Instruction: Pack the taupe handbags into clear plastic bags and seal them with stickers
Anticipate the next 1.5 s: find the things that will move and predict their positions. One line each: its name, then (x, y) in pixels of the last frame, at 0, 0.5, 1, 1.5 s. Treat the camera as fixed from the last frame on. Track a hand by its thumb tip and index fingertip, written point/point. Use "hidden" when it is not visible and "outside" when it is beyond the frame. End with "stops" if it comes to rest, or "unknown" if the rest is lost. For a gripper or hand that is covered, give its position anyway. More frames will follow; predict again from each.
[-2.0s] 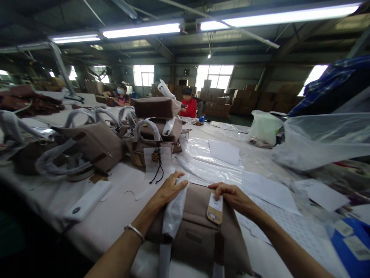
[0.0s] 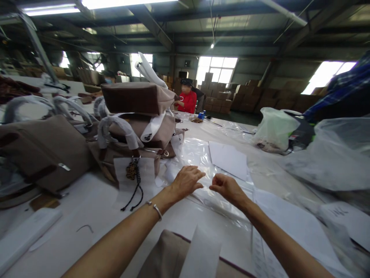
left hand: (201, 186)/(205, 178) (206, 182)/(207, 183) (195, 208)/(195, 195) (204, 204)/(199, 197)
right hand: (211, 187)/(215, 188) (209, 182)/(212, 187) (213, 203)/(210, 203) (219, 199)/(218, 196)

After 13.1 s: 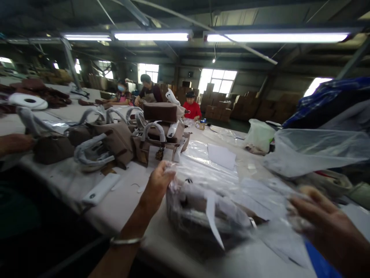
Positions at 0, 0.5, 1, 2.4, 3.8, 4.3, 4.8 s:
taupe handbag with wrapped handles: (208, 216) (220, 184) (202, 212) (198, 193) hidden (201, 184) (204, 182)
clear plastic packing bag: (223, 210) (230, 173) (206, 231) (195, 205) (197, 196) (202, 204) (206, 202)
left hand: (176, 171)/(174, 173) (184, 138)/(182, 140) (163, 234)/(170, 219) (196, 235)/(201, 236) (200, 231)/(203, 237) (194, 237)/(199, 240) (193, 233)/(199, 236)
right hand: (296, 187)/(287, 203) (308, 159)/(310, 162) (259, 261)/(259, 258) (207, 204)/(207, 206) unknown

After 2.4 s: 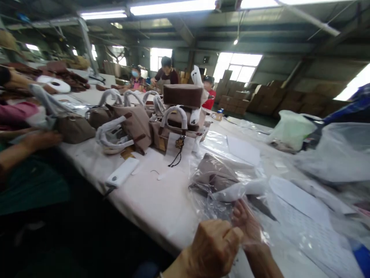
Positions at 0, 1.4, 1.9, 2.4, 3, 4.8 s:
taupe handbag with wrapped handles: (227, 188) hidden (228, 178) (229, 176) stops
clear plastic packing bag: (227, 201) (229, 192) (231, 200) (236, 198) (230, 198) (230, 192)
left hand: (235, 238)/(240, 239) (238, 234)/(240, 240) (227, 237)/(231, 239) (225, 232)/(232, 236) (232, 248)/(234, 240) (228, 217)/(228, 210)

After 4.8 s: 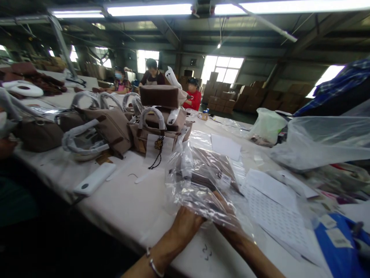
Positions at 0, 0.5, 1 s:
clear plastic packing bag: (205, 189) (201, 196) (197, 203)
left hand: (203, 215)/(204, 208) (190, 245)/(192, 245) (178, 247)/(181, 242)
right hand: (205, 207)/(200, 204) (198, 204)/(198, 206) (200, 204)/(197, 192)

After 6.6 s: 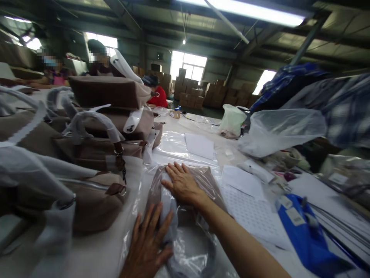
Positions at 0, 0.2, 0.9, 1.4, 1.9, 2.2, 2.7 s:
white sheet of small stickers: (250, 212) (250, 212) (250, 212) (254, 217) (250, 215) (250, 220) (246, 219)
left hand: (160, 239)/(171, 216) (159, 247)/(170, 223) (184, 261)/(190, 245) (255, 209)/(256, 201) (233, 191)/(234, 186) (235, 196)/(237, 195) (242, 199)/(244, 199)
right hand: (163, 181)/(166, 167) (168, 177)/(174, 164) (269, 208)/(268, 201) (267, 200)/(263, 194) (272, 203)/(269, 198) (268, 205)/(265, 197) (252, 201)/(248, 200)

